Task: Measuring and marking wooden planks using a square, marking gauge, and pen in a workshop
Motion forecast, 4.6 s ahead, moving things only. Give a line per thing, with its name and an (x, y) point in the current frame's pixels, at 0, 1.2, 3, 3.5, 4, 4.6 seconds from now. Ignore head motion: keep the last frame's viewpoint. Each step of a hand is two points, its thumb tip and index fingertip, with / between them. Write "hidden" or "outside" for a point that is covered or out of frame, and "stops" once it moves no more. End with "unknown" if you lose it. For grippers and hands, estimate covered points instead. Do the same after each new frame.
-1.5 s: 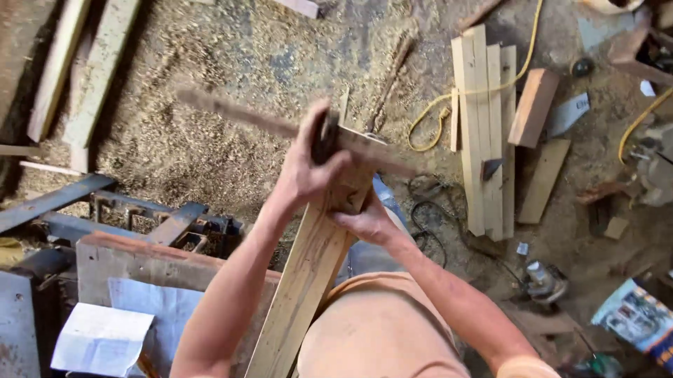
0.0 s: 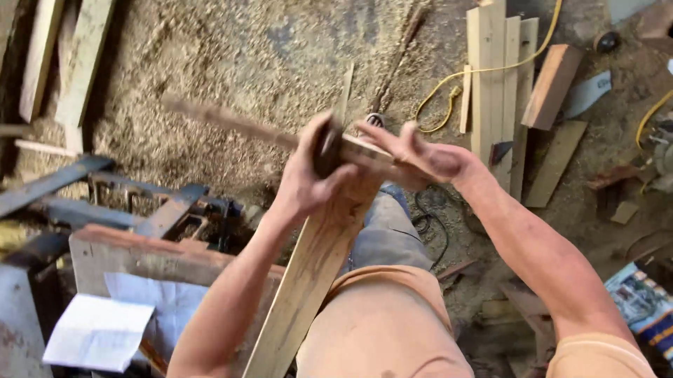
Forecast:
long pale wooden plank: (316, 262) (265, 373) (332, 257) stops
wooden marking gauge with long beam: (321, 147) (264, 329) (198, 374) stops
metal try square: hidden hidden outside outside outside (249, 271)
left hand: (360, 169)/(328, 109) (284, 319)/(242, 319) outside outside outside (244, 355)/(220, 360)
right hand: (413, 126)/(345, 129) (376, 165)/(348, 135) unknown

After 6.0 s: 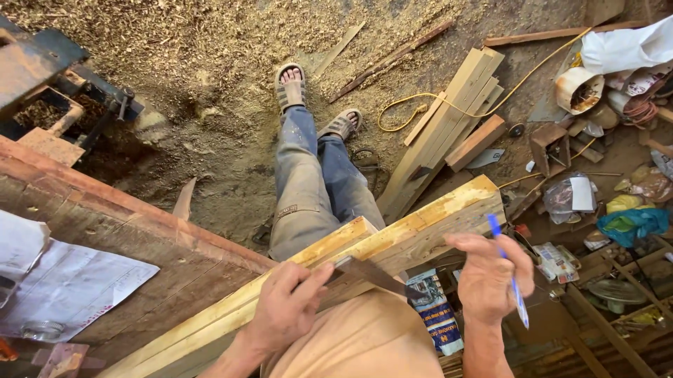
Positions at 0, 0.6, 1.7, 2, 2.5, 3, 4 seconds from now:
long pale wooden plank: (316, 281) (309, 297) (292, 297) (291, 289) (292, 282) stops
metal try square: (363, 271) (344, 276) (417, 285) (419, 282) (418, 276) stops
blue ballpoint pen: (509, 271) (519, 198) (560, 310) (501, 339) (498, 337) (501, 330) (519, 328)
left hand: (313, 283)/(322, 262) (270, 248)/(280, 229) (371, 296)/(380, 272) (372, 295)/(382, 268) (380, 294)/(381, 262) stops
right hand: (505, 262)/(494, 240) (514, 172)/(485, 175) (564, 304)/(541, 272) (483, 329)/(480, 311) (467, 313)/(476, 305) (473, 322)/(468, 298) (498, 315)/(488, 306)

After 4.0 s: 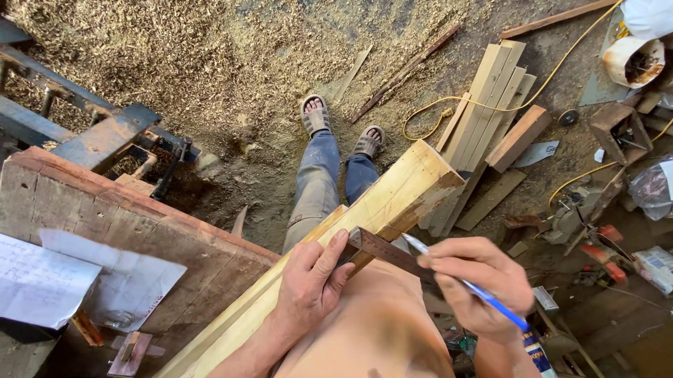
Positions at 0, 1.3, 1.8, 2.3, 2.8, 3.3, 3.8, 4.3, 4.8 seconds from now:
long pale wooden plank: (294, 273) (292, 276) (295, 275) (298, 271) (302, 265) (280, 285) (280, 288) (293, 280) (293, 280)
metal try square: (387, 251) (386, 251) (380, 247) (382, 249) (394, 265) (375, 296) (377, 262) (392, 238) (385, 224)
blue ballpoint pen: (468, 283) (451, 294) (434, 285) (435, 293) (536, 234) (478, 160) (468, 148) (505, 237) (426, 250)
left hand: (348, 267)/(342, 235) (350, 267)/(344, 234) (350, 266)/(344, 234) (351, 265)/(343, 234) (339, 279)/(330, 247) (320, 317)/(301, 298) (328, 268)/(318, 243) (350, 236)/(346, 208) (352, 230)/(348, 202)
right hand: (447, 273)/(436, 265) (426, 284)/(419, 280) (412, 288)/(409, 278) (418, 296)/(410, 285) (506, 220)/(487, 224) (495, 140)/(450, 150) (454, 126)/(445, 154) (480, 217)/(490, 224) (397, 233)/(397, 233)

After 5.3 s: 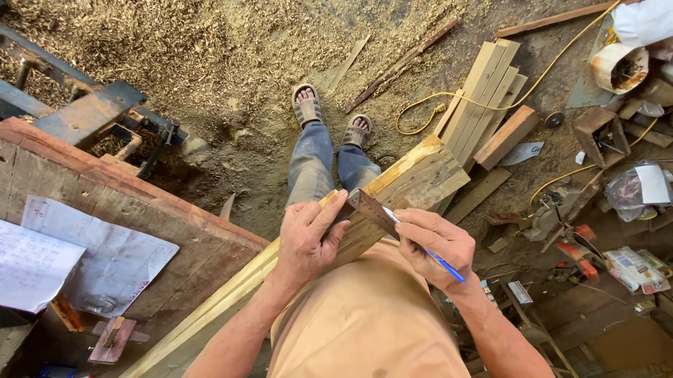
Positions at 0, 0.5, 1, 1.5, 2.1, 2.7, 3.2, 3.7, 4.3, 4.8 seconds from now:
long pale wooden plank: (289, 268) (289, 268) (289, 268) (289, 268) (289, 268) (245, 302) (229, 313) (246, 279) (260, 280) (263, 273)
metal try square: (383, 217) (383, 218) (378, 213) (385, 223) (146, 305) (135, 303) (120, 291) (115, 283) stops
blue ballpoint pen: (424, 246) (430, 256) (427, 245) (462, 275) (532, 228) (477, 161) (474, 141) (488, 133) (515, 97) (513, 153)
left hand: (350, 220)/(348, 190) (349, 220)/(347, 192) (349, 221)/(347, 193) (346, 223)/(343, 195) (155, 345)/(147, 339) (125, 345)/(107, 339) (121, 330)/(95, 335) (260, 325)/(204, 319) (247, 321)/(231, 304) (245, 330)/(225, 304)
right hand: (400, 228)/(395, 230) (410, 237)/(402, 241) (395, 224)/(389, 224) (441, 254)/(429, 249) (515, 213)/(514, 195) (459, 162)/(469, 125) (439, 130)/(435, 134) (443, 123)/(431, 120) (458, 91)/(453, 81) (470, 172)/(467, 102)

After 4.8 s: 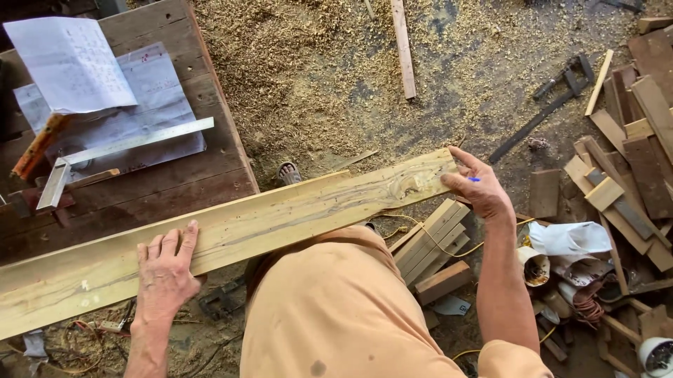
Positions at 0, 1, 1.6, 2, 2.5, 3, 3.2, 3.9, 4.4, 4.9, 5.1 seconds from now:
long pale wooden plank: (221, 239) (219, 235) (206, 231) (203, 226) (198, 220) (195, 227) (177, 233) (122, 253) (112, 255) stops
wooden marking gauge with long beam: (47, 200) (47, 200) (47, 200) (47, 200) (47, 200) (47, 200) (47, 200) (47, 200) (30, 199) (62, 282) (204, 269)
blue ballpoint pen: (469, 177) (468, 156) (467, 152) (463, 156) (446, 146) (444, 142) (444, 139) (431, 150) (433, 153) (396, 84) (314, 154)
left hand: (179, 268)/(191, 222) (187, 279)/(190, 220) (201, 249)/(173, 230) (202, 231)/(173, 229) (207, 255)/(185, 197) (188, 246)/(184, 207) (191, 250)/(192, 207) (157, 242)/(144, 212) (41, 206)/(20, 188) (91, 273)/(39, 286) (231, 264)/(190, 281)
right hand: (444, 174)/(450, 145) (482, 141)/(455, 135) (474, 132)/(444, 138) (463, 133)/(450, 165) (439, 126)/(437, 154) (431, 122)/(435, 154) (430, 126)/(433, 150) (412, 131)/(418, 159) (410, 127)/(410, 147) (362, 84)/(351, 82) (287, 183)/(272, 198)

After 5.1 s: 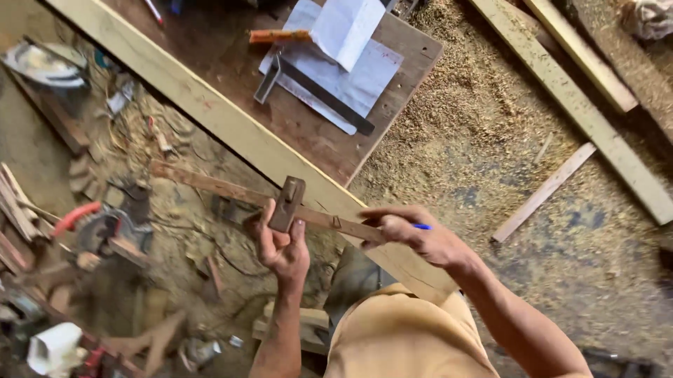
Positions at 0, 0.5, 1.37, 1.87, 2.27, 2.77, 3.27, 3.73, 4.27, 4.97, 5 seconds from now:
long pale wooden plank: (247, 142) (247, 142) (384, 233) (394, 233) (389, 233) (393, 229) (384, 221) (389, 230) (382, 232) (341, 109) (341, 109)
wooden marking gauge with long beam: (284, 206) (346, 312) (414, 299) (429, 306) (421, 302) (418, 294) (439, 314) (437, 311) (417, 303) outside outside
blue ballpoint pen: (415, 225) (424, 292) (460, 240) (464, 237) (462, 235) (461, 230) (459, 227) (460, 231) (455, 239) (493, 194) (488, 190)
left hand: (297, 220)/(269, 201) (375, 320)/(332, 294) (436, 284)/(393, 287) (445, 288)/(404, 292) (440, 284)/(396, 288) (434, 277)/(391, 282) (458, 294)/(414, 296) (457, 296)/(415, 296) (435, 278)/(394, 281) outside outside
right hand: (384, 223)/(361, 214) (404, 317)/(397, 316) (448, 232)/(436, 225) (449, 243)/(433, 232) (454, 238)/(439, 229) (441, 236)/(431, 231) (441, 229)/(434, 229) (438, 223)/(444, 240) (442, 252)/(445, 249) (460, 194)/(457, 192) (458, 189)/(455, 190)

